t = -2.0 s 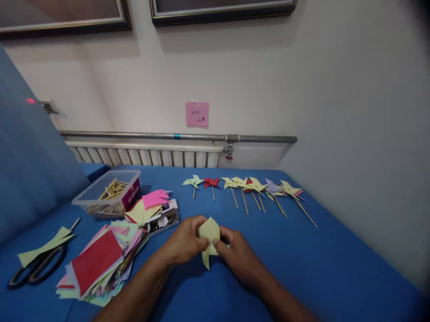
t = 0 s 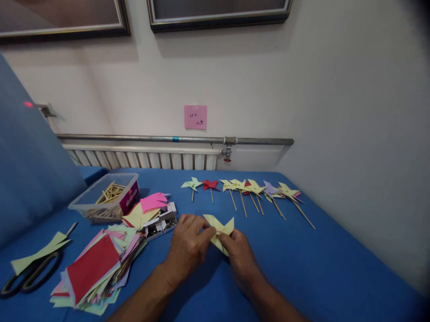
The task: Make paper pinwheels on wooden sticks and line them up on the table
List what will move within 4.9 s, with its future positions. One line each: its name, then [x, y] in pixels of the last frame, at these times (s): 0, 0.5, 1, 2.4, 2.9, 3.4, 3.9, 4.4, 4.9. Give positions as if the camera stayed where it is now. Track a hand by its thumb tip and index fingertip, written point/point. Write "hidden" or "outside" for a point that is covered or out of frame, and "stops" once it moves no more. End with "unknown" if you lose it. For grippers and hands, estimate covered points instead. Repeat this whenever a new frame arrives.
left hand: [209, 229]/[215, 232] [210, 230]/[213, 237] [213, 232]/[215, 239] [201, 220]/[206, 225] [219, 238]/[208, 238] [200, 228]/[202, 230] [166, 220]/[170, 220] [169, 224]/[172, 223] [169, 223]/[170, 225]

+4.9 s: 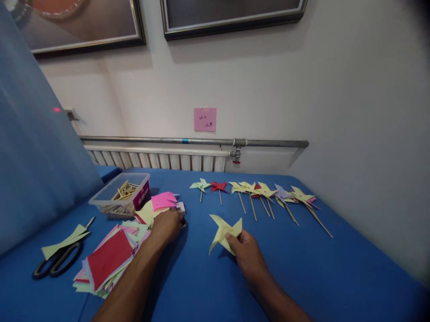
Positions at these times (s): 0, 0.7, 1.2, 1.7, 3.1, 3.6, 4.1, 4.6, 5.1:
left hand: [179, 223]/[180, 225] [176, 220]/[177, 223] [176, 219]/[177, 221] [175, 219]/[177, 223] [201, 237]/[203, 241] [218, 233]/[222, 238] stops

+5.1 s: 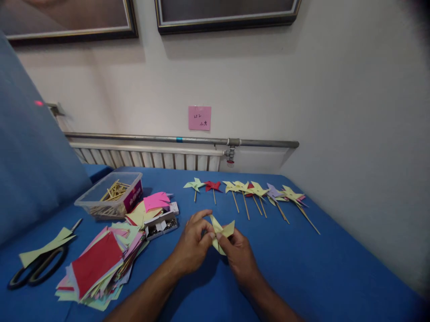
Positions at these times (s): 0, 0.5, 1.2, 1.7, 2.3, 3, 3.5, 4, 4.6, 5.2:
yellow paper pinwheel: [220, 233] [219, 234] [219, 235] [219, 233] [218, 234] [216, 233] [218, 233] [217, 233] [228, 223] [220, 230]
wooden stick: hidden hidden hidden hidden hidden hidden hidden [85, 188] [205, 227] [205, 234]
left hand: [210, 234]/[212, 237] [210, 234]/[212, 238] [210, 234]/[211, 237] [209, 232]/[211, 232] [219, 237]/[212, 226] [204, 219]/[202, 214] unknown
right hand: [213, 230]/[212, 232] [213, 230]/[215, 232] [212, 231]/[216, 238] [212, 231]/[215, 231] [210, 235]/[215, 234] [211, 232]/[214, 230] [214, 232]/[215, 230] [214, 230]/[214, 227] [224, 222]/[225, 222] [216, 228]/[219, 227]

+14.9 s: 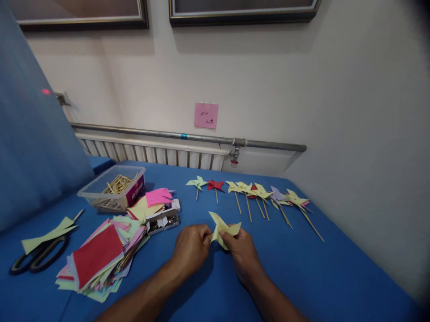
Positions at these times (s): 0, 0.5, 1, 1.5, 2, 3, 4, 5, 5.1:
yellow paper pinwheel: [222, 230] [223, 231] [222, 231] [203, 206] [200, 203] [229, 185] stops
wooden stick: hidden hidden [210, 242] [202, 238] [203, 231] [230, 205] [227, 199] stops
small metal thumbtack: hidden hidden hidden [202, 205] [199, 203] [229, 185] hidden hidden hidden
left hand: [206, 236]/[211, 242] [205, 240]/[209, 248] [206, 245]/[207, 252] [208, 221]/[202, 227] [209, 219]/[202, 225] [213, 235]/[211, 240] [211, 237]/[213, 242] [198, 220]/[201, 226] [185, 210]/[188, 213]
right hand: [218, 228]/[222, 230] [220, 229]/[222, 225] [221, 227]/[223, 225] [208, 240]/[210, 250] [204, 252]/[205, 257] [232, 219]/[229, 225] [227, 206]/[229, 210] [204, 243]/[210, 262] [205, 242]/[211, 260]

